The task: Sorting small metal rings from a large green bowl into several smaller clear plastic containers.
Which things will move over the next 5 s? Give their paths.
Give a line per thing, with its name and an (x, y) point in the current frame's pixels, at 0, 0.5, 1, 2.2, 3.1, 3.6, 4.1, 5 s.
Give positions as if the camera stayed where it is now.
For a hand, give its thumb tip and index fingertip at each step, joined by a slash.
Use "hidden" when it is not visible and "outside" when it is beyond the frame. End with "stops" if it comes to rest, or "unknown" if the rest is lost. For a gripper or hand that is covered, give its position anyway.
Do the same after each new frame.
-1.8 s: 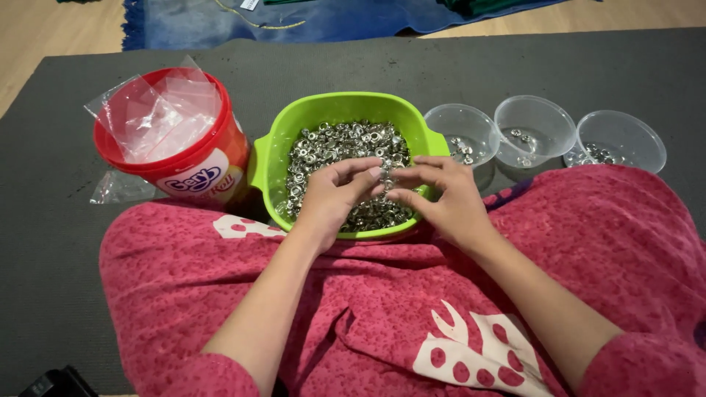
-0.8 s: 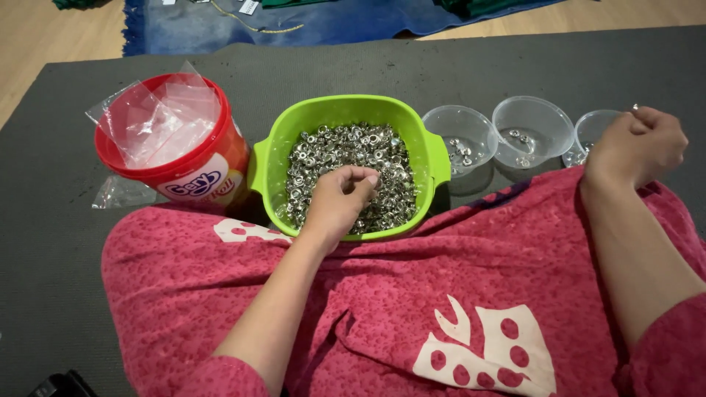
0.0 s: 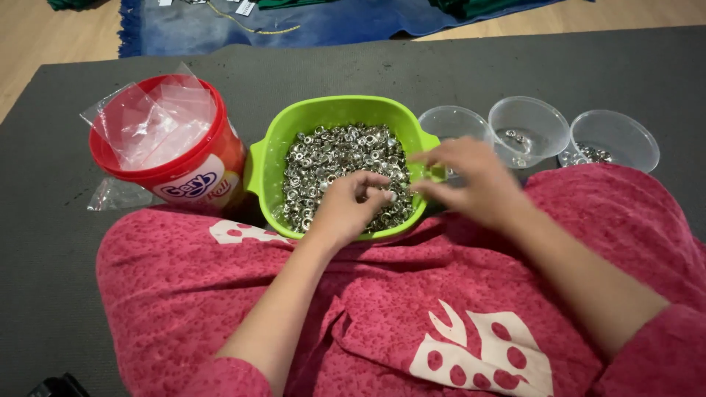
small silver metal ring: hidden hidden hidden (382, 183) (447, 141) (634, 116) hidden hidden
left hand: (389, 197)/(390, 183) (383, 207)/(382, 197) (373, 207)/(377, 207) (375, 171)/(375, 159) (377, 179)/(381, 186) (376, 172)/(375, 199) (373, 180)/(378, 193) (392, 204)/(391, 212)
right hand: (414, 185)/(421, 164) (435, 146)/(440, 138) (456, 142)/(446, 119) (391, 198)/(388, 188) (443, 152)/(448, 138) (634, 131)/(641, 116) (552, 115)/(559, 95) (437, 149)/(436, 153)

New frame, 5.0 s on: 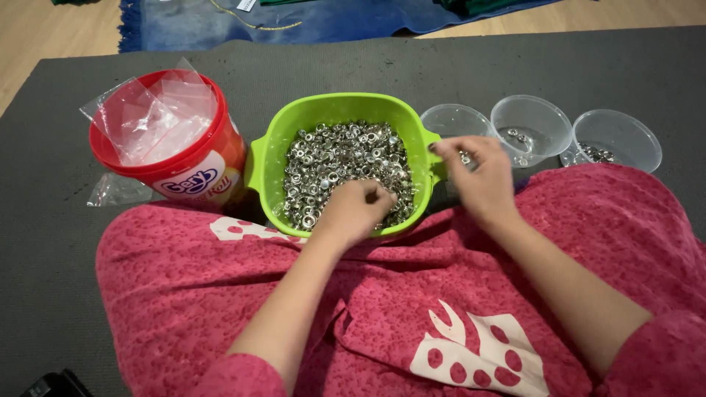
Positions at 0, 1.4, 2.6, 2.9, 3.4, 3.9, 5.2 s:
left hand: (394, 201)/(392, 209) (381, 188)/(385, 194) (382, 191)/(392, 192) (388, 194)/(393, 196) (393, 188)/(397, 183) (377, 216)/(382, 212) (385, 190)/(384, 179)
right hand: (439, 146)/(438, 151) (401, 185)/(399, 171) (404, 182)/(402, 179) (448, 152)/(453, 138) (409, 179)/(410, 176) (643, 130)/(658, 117) (393, 196)/(390, 183)

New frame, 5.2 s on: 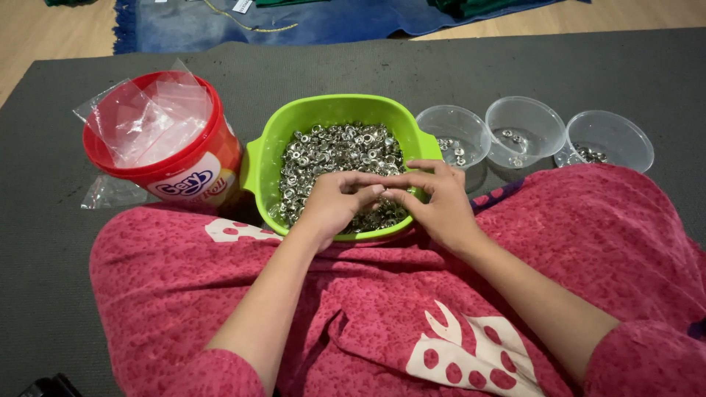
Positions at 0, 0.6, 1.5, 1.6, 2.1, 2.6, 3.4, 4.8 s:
small silver metal ring: hidden (386, 187) (505, 137) (514, 133) (516, 117) hidden hidden hidden
right hand: (388, 196)/(385, 183) (389, 195)/(393, 189) (507, 139)/(505, 149) (522, 136)/(520, 143) (523, 126)/(514, 125) (539, 135)/(532, 138) (443, 155)/(443, 151) (547, 118)/(553, 103)

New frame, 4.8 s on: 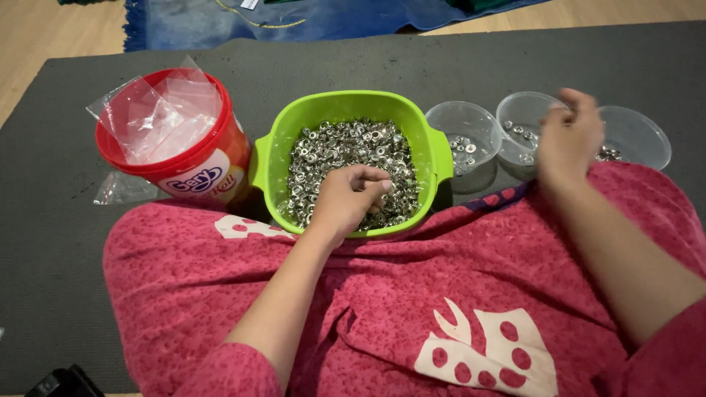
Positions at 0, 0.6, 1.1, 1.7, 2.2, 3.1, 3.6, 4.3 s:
small silver metal ring: hidden (390, 179) (470, 120) hidden hidden hidden hidden hidden
left hand: (386, 188)/(388, 181) (388, 180)/(389, 171) (386, 214)/(387, 205) (372, 204)/(382, 198) stops
right hand: (560, 112)/(565, 96) (395, 190)/(391, 172) (478, 119)/(471, 130) (534, 123)/(541, 119) (455, 148)/(451, 139) (500, 123)/(495, 106) (449, 156)/(442, 134) (465, 128)/(464, 121)

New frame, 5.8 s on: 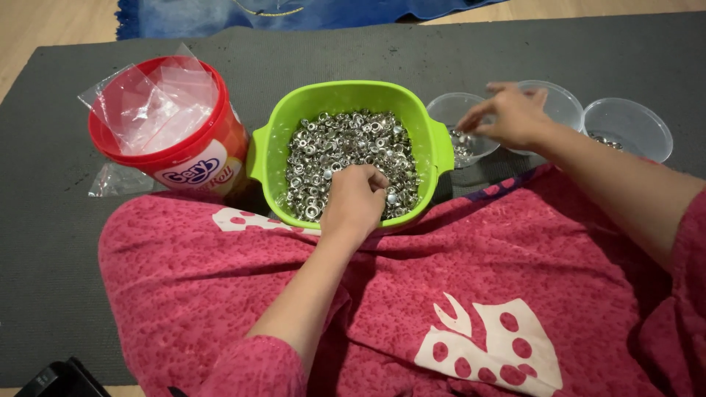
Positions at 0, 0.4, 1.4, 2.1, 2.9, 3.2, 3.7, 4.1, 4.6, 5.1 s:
small silver metal ring: hidden hidden hidden (413, 163) (418, 165) (413, 165) (418, 163) (416, 159) (466, 134) (519, 107)
left hand: (378, 194)/(386, 189) (377, 194)/(385, 189) (379, 180)/(382, 166) (407, 159)/(400, 150) (411, 164)/(388, 148) (406, 161)/(389, 149) (415, 169)/(410, 151) (416, 165)/(418, 158) (422, 173)/(418, 163) (382, 209)/(400, 187)
right hand: (474, 133)/(465, 129) (477, 147)/(477, 139) (581, 106)/(588, 93) (410, 175)/(412, 154) (413, 176)/(416, 157) (433, 159)/(430, 147) (426, 168)/(422, 157) (432, 160)/(426, 154) (459, 135)/(464, 132) (519, 115)/(530, 100)

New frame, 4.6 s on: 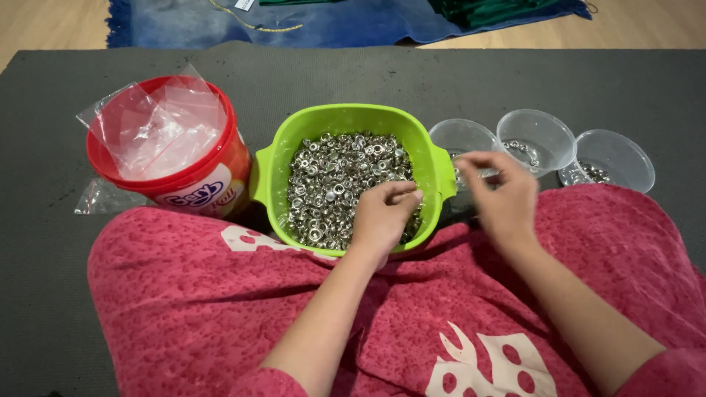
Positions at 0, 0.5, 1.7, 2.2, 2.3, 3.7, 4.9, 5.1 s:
small silver metal ring: (464, 163) (514, 140) (539, 138) (553, 140) (557, 135) hidden hidden hidden
small silver metal ring: hidden hidden hidden hidden hidden (406, 191) (553, 144) hidden
left hand: (421, 198)/(416, 187) (381, 232)/(398, 211) (384, 228)/(398, 209) (386, 238)/(401, 216) (386, 240)/(402, 219) (409, 198)/(407, 200) (403, 193)/(411, 195) (404, 192)/(410, 196)
right hand: (457, 163)/(461, 160) (514, 147)/(524, 133) (546, 145)/(535, 147) (562, 145)/(557, 147) (565, 140)/(565, 141) (412, 204)/(410, 190) (554, 148)/(552, 139) (558, 150)/(567, 138)

